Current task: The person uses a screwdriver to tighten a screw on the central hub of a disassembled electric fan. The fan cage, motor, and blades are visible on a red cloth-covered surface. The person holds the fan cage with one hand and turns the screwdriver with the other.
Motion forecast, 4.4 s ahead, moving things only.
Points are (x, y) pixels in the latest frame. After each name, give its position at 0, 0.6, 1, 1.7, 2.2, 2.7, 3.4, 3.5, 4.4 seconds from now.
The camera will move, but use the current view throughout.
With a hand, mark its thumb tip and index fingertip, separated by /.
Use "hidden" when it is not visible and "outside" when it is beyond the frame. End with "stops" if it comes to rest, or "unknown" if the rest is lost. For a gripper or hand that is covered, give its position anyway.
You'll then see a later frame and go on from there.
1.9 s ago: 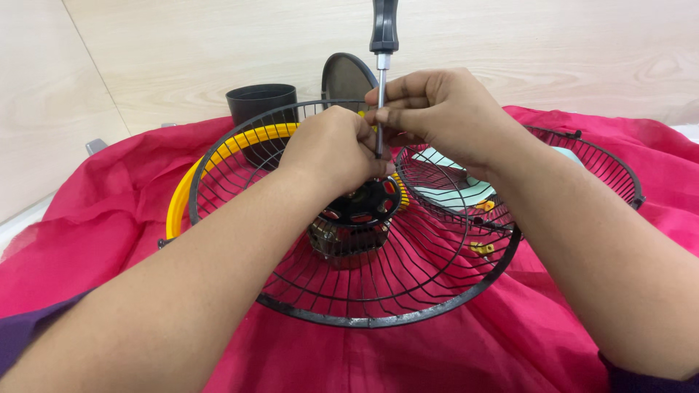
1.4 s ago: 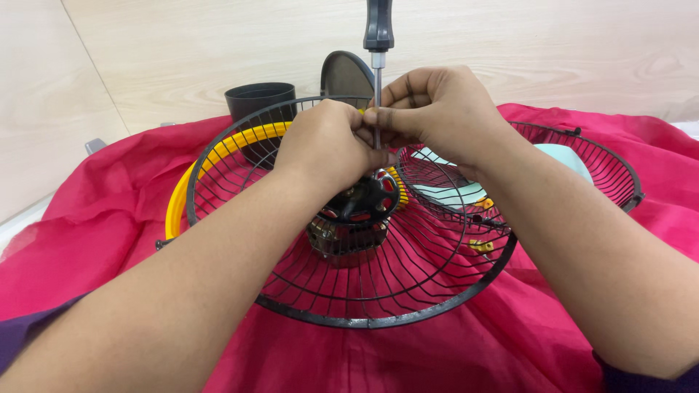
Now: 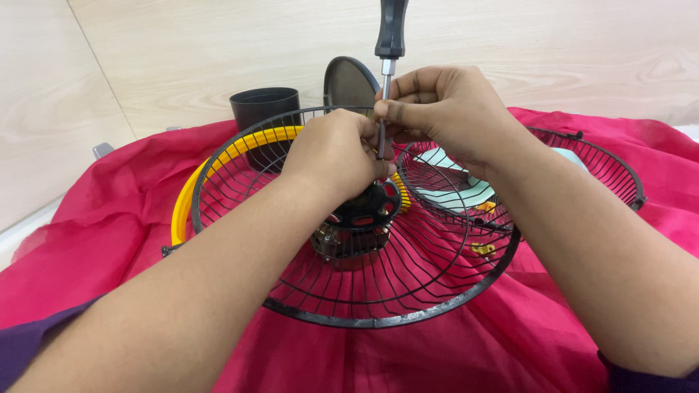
black-handled screwdriver: (390, 48) (390, 51) (392, 52) (401, 53) (386, 51) (376, 53) (381, 53) (379, 54) (386, 56)

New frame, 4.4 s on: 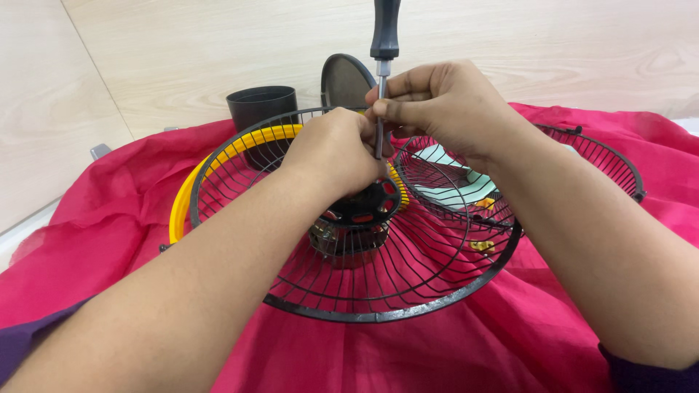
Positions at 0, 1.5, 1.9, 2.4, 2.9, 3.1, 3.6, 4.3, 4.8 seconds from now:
black-handled screwdriver: (384, 49) (377, 43) (381, 43) (352, 52) (394, 45) (383, 43) (385, 39) (403, 38) (400, 39)
left hand: (387, 171)/(381, 159) (382, 168)/(372, 153) (391, 162)/(368, 148) (389, 166)/(366, 154) (393, 168)/(378, 143) (397, 70)/(365, 48) (405, 24)/outside (405, 114)/(377, 64) (370, 178)/(368, 162)
right hand: (381, 108)/(374, 98) (377, 106)/(365, 102) (374, 106)/(371, 104) (369, 114)/(359, 100) (388, 98)/(377, 90) (389, 101)/(374, 88) (384, 103)/(378, 94) (413, 11)/(398, 14) (396, 17)/(385, 5)

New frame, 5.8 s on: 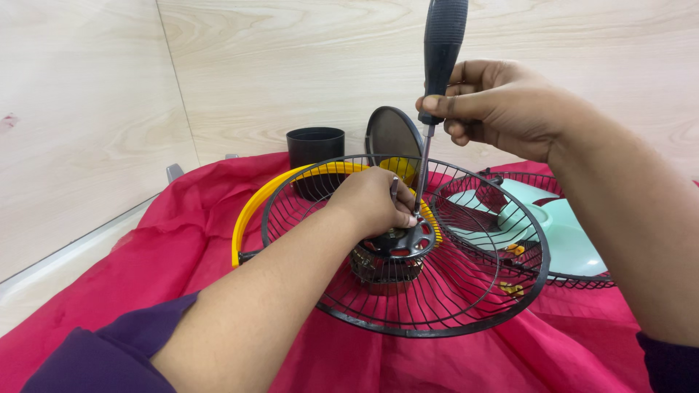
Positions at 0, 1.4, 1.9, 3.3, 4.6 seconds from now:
right hand: (429, 104)/(430, 95) (440, 104)/(425, 96) (417, 115)/(424, 95) (447, 102)/(440, 94) (438, 98)/(428, 96)

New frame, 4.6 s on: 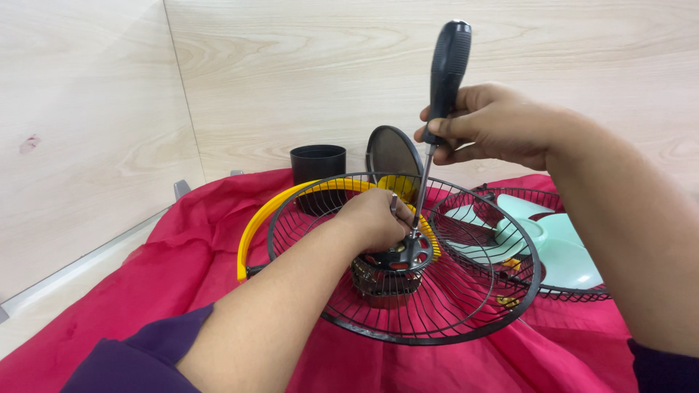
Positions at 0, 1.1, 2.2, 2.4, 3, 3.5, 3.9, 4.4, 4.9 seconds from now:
black-handled screwdriver: (436, 130) (418, 130) (430, 129) (424, 129) (454, 133) (437, 131) (434, 130) (429, 131) (435, 132)
left hand: (403, 233)/(412, 227) (414, 216)/(409, 236) (426, 219)/(409, 208) (429, 204)/(410, 199) (439, 204)/(429, 222) (432, 206)/(427, 217) (429, 210)/(423, 226) (436, 201)/(431, 228) (437, 208)/(429, 232)
right hand: (434, 123)/(425, 120) (399, 125)/(407, 123) (429, 126)/(415, 132) (425, 133)/(413, 133) (433, 138)/(453, 133) (440, 133)/(423, 126) (421, 141)/(435, 130) (428, 123)/(411, 119) (426, 142)/(430, 133)

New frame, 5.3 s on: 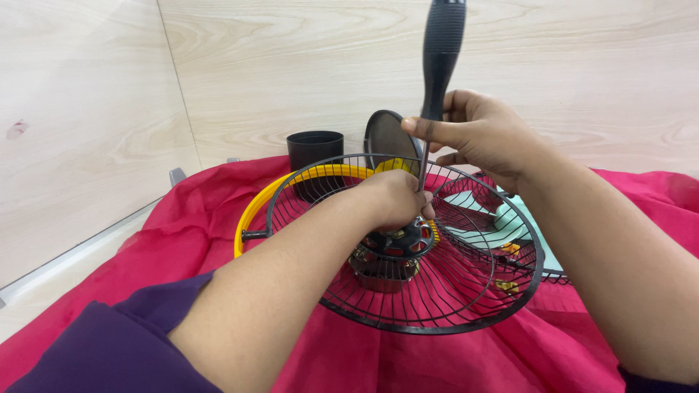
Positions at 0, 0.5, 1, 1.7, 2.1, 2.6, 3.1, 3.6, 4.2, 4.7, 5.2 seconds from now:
black-handled screwdriver: (431, 114) (433, 116) (431, 118) (447, 120) (433, 122) (432, 119) (441, 117) (425, 120) (430, 121) (431, 121) (421, 122)
left hand: (432, 194)/(426, 216) (433, 199)/(426, 218) (435, 199)/(425, 219) (435, 203)/(429, 222) (436, 201)/(429, 223) (434, 202)/(428, 225) (435, 204)/(428, 218) (434, 206)/(430, 229) (438, 208)/(427, 228) (441, 213)/(418, 217) (438, 219)/(416, 222)
right hand: (411, 126)/(419, 121) (431, 126)/(421, 118) (421, 132)/(428, 126) (426, 132)/(448, 128) (437, 123)/(416, 115) (423, 123)/(417, 108) (437, 123)/(434, 110) (434, 113)/(414, 102) (422, 122)/(412, 106) (410, 132)/(421, 111) (430, 111)/(406, 98)

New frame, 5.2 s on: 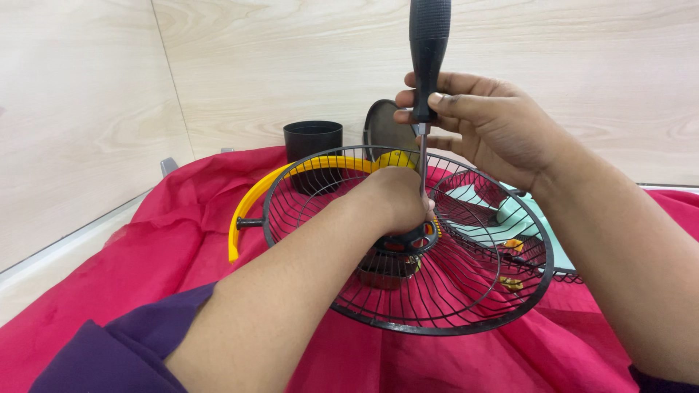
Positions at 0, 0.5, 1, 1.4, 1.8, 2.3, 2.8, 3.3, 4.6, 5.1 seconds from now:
black-handled screwdriver: (424, 108) (426, 106) (422, 106) (419, 106) (423, 103) (443, 100) (455, 106) (442, 105) stops
left hand: (437, 209)/(415, 212) (435, 204)/(416, 208) (432, 205)/(409, 209) (434, 204)/(415, 209) (424, 200)/(410, 203) (427, 195)/(415, 192) (419, 187)/(421, 176) (436, 192)/(420, 185) (419, 186)/(430, 191) (422, 184)/(431, 191)
right hand: (434, 96)/(409, 82) (412, 113)/(425, 86) (422, 101)/(408, 84) (408, 114)/(419, 88) (427, 98)/(406, 90) (427, 113)/(442, 102) (454, 96)/(440, 88) (426, 108)/(437, 99) (434, 113)/(425, 99) (439, 114)/(425, 101)

